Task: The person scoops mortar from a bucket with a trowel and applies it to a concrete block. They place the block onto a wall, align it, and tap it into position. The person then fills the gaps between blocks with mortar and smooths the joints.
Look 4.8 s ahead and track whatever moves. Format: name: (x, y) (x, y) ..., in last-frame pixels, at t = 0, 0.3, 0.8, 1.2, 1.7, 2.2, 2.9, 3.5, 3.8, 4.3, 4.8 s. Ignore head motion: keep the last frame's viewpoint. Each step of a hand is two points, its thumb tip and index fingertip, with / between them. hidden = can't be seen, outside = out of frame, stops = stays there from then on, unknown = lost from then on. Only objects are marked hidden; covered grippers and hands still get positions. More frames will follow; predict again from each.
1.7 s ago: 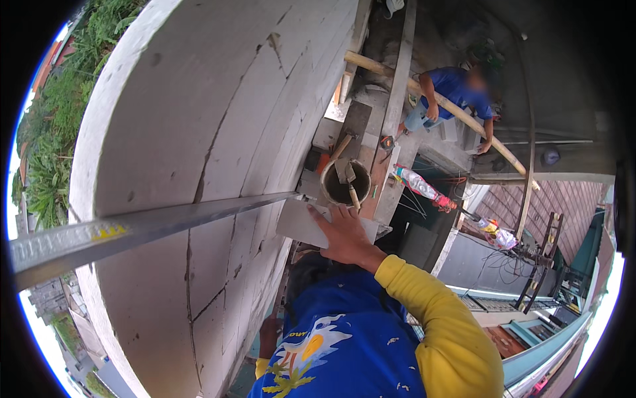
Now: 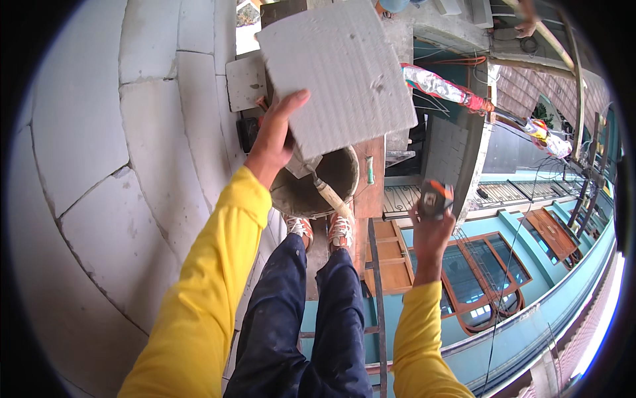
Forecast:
light gray concrete block: (336, 78) (367, 58) (360, 51) stops
orange and black tape measure: (435, 199) (413, 247) (386, 210) (360, 211) (378, 252) (378, 197) (384, 198) (382, 200) (380, 199) (369, 205) (343, 213)
left hand: (306, 86)/(313, 85) (342, 57)/(337, 55) (331, 79)/(322, 79) (350, 200)/(345, 194) (280, 78)/(282, 83) (302, 328)/(277, 301) (301, 326)/(280, 303) (304, 325)/(283, 303) stops
right hand: (448, 210)/(448, 187) (433, 256)/(418, 236) (391, 212)/(385, 193) (353, 215)/(362, 192) (378, 242)/(379, 228) (376, 189)/(380, 182) (374, 192)/(385, 184) (373, 191)/(387, 182) (373, 190)/(390, 183) (375, 189)/(384, 181) (361, 194)/(361, 183)

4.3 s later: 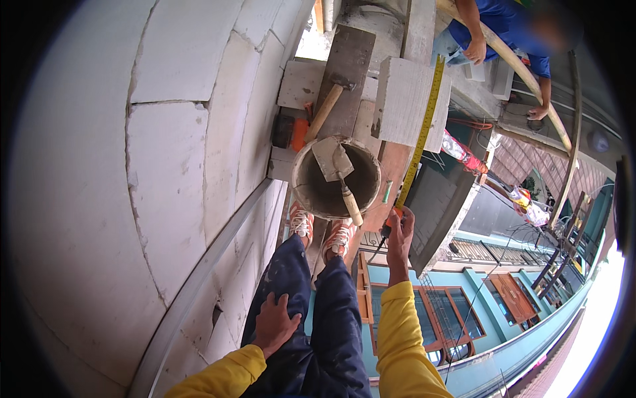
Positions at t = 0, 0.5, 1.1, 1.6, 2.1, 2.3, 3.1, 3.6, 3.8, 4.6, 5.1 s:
orange and black tape measure: (395, 218) (382, 217) (338, 271) (367, 295) (395, 215) (392, 223) (390, 223) (329, 209) (321, 149) (339, 119) (339, 119)
wooden-handled trowel: (343, 183) (343, 183) (343, 183) (343, 183) (343, 183) (343, 183) (343, 183) (343, 183) (343, 183) (343, 183) (353, 206)
left hand: (300, 317)/(284, 295) (299, 314)/(284, 294) (333, 263)/(329, 262) (326, 144)/(321, 140) (294, 320)/(283, 302) (298, 321)/(287, 302) (297, 317)/(286, 299) (301, 314)/(289, 296) (301, 312)/(288, 294) (292, 269)/(282, 259) (298, 177)/(295, 172)
right hand: (392, 211)/(397, 208) (385, 211)/(384, 204) (334, 282)/(336, 254) (360, 295)/(365, 282) (392, 211)/(397, 207) (386, 217)/(395, 213) (383, 219)/(390, 215) (323, 210)/(339, 195) (309, 150)/(328, 136) (341, 141)/(350, 135) (351, 224)/(361, 217)

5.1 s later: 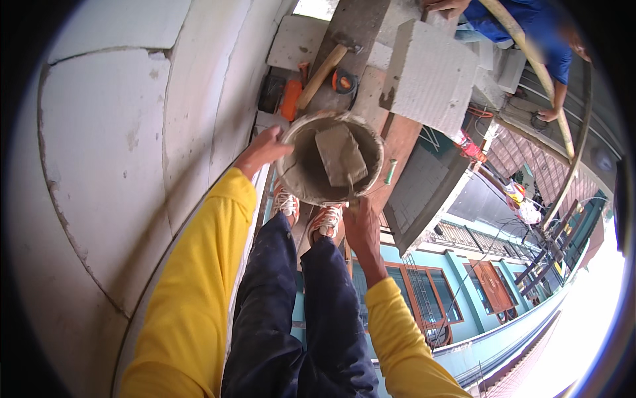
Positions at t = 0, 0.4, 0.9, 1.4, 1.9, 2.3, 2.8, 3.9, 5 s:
mortar bucket: (330, 158) (327, 178) (304, 303) (281, 351) (243, 371) (241, 388) outside outside (308, 396)
wooden-handled trowel: (350, 186) (387, 252) (371, 328) (309, 378) (242, 346) (226, 374) (224, 392) outside outside
left hand: (287, 147)/(283, 141) (283, 185)/(276, 177) (265, 341)/(259, 310) (250, 361)/(241, 340) (254, 373)/(245, 353) (270, 394)/(271, 386) outside outside outside
right hand: (346, 208)/(358, 200) (384, 277)/(394, 264) (373, 357)/(388, 340) outside/(321, 397) (267, 386)/(254, 364) outside/(217, 385) outside outside outside

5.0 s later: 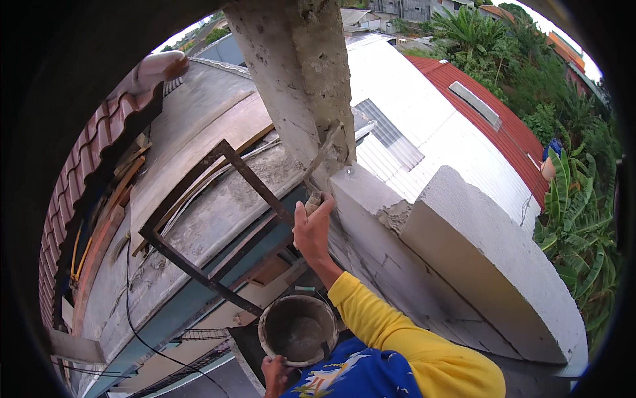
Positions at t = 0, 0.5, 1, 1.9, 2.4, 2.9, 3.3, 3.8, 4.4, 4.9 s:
mortar bucket: (298, 330) (299, 331) (300, 330) (302, 332) (302, 327) (309, 305) (318, 298) (314, 290) (315, 308) (309, 319)
wooden-handled trowel: (312, 176) (293, 216) (310, 184) (321, 168) (301, 210) (337, 307) (330, 298) (341, 286) (367, 206) (343, 223)
left hand: (282, 357)/(278, 357) (284, 357)/(280, 356) (285, 358)/(281, 358) (287, 360)/(283, 358) (289, 354)/(285, 352) (298, 334)/(294, 333) (305, 325)/(302, 326) (297, 321)/(293, 317) (297, 337)/(293, 333) (293, 348)/(289, 344)
right hand: (300, 202)/(320, 194) (286, 230)/(303, 222) (294, 206)/(307, 201) (296, 186)/(312, 177) (298, 235)/(311, 220) (347, 321)/(350, 307) (334, 301)/(345, 300) (358, 286)/(359, 295) (357, 224)/(366, 218) (334, 237)/(334, 239)

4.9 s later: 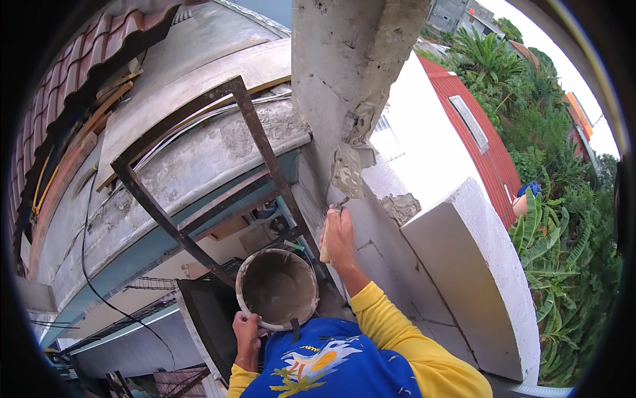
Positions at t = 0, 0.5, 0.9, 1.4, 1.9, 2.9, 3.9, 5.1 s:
mortar bucket: (277, 290) (279, 291) (280, 290) (287, 286) (292, 278) (286, 277) (274, 288) (302, 267)
wooden-handled trowel: (343, 198) (323, 228) (353, 196) (340, 239) (321, 300) (372, 222) (343, 222) (308, 270)
left hand: (257, 318)/(252, 313) (257, 317)/(253, 315) (259, 317)/(255, 313) (264, 311)/(259, 308) (274, 304)/(269, 299) (262, 303)/(258, 299) (253, 314)/(249, 312) (283, 294)/(278, 291)
right hand: (331, 211)/(328, 212) (312, 230)/(318, 229) (340, 206)/(343, 211) (330, 244)/(327, 245) (326, 301)/(331, 292) (358, 227)/(355, 229) (324, 219)/(328, 227) (309, 278)/(316, 272)

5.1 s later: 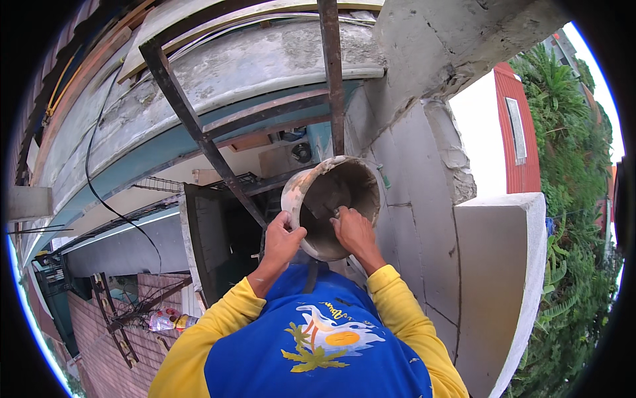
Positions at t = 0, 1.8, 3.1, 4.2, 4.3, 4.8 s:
mortar bucket: (333, 207) (317, 213) (317, 212) (325, 206) (325, 207) (317, 203)
wooden-handled trowel: (336, 211) (578, 252) (578, 220) (326, 228) (327, 227) (502, 243)
left hand: (303, 230)/(299, 226) (287, 233)/(285, 227) (289, 232)/(288, 225) (297, 233)/(294, 225) (297, 233)/(293, 225) (285, 230)/(283, 223)
right hand: (334, 220)/(343, 216) (554, 294)/(558, 279) (586, 249)/(591, 245) (329, 233)/(340, 231) (332, 233)/(343, 232) (506, 272)/(512, 263)

